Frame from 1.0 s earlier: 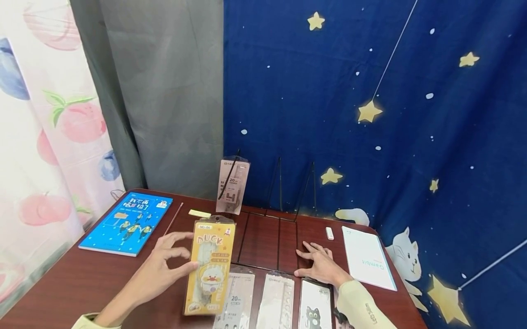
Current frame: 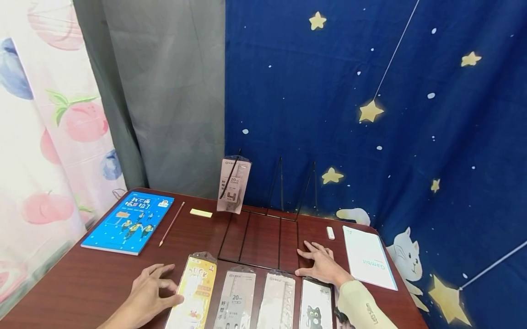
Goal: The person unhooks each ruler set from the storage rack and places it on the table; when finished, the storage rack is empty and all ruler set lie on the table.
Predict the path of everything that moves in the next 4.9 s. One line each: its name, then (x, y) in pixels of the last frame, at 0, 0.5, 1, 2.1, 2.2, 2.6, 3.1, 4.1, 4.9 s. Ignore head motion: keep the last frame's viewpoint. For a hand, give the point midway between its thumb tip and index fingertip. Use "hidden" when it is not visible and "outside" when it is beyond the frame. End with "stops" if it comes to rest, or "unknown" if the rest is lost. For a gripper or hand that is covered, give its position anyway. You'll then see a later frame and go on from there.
pale pink ruler set: (234, 186) (234, 186) (234, 186) (235, 184) (235, 184) (235, 188) (230, 205) (218, 241) (161, 280)
left hand: (176, 300) (173, 306) (181, 284) (218, 178) (218, 178) (217, 181) (211, 196) (197, 232) (139, 265)

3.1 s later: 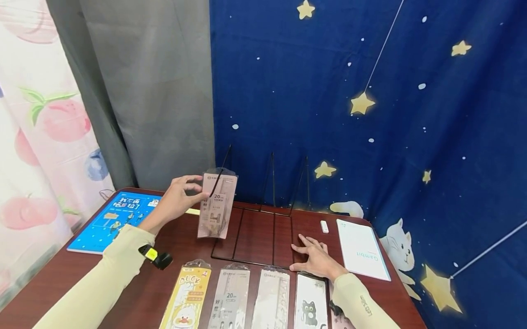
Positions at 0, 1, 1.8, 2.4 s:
pale pink ruler set: (217, 205) (201, 245) (141, 287) hidden
left hand: (202, 195) (187, 232) (128, 268) unknown

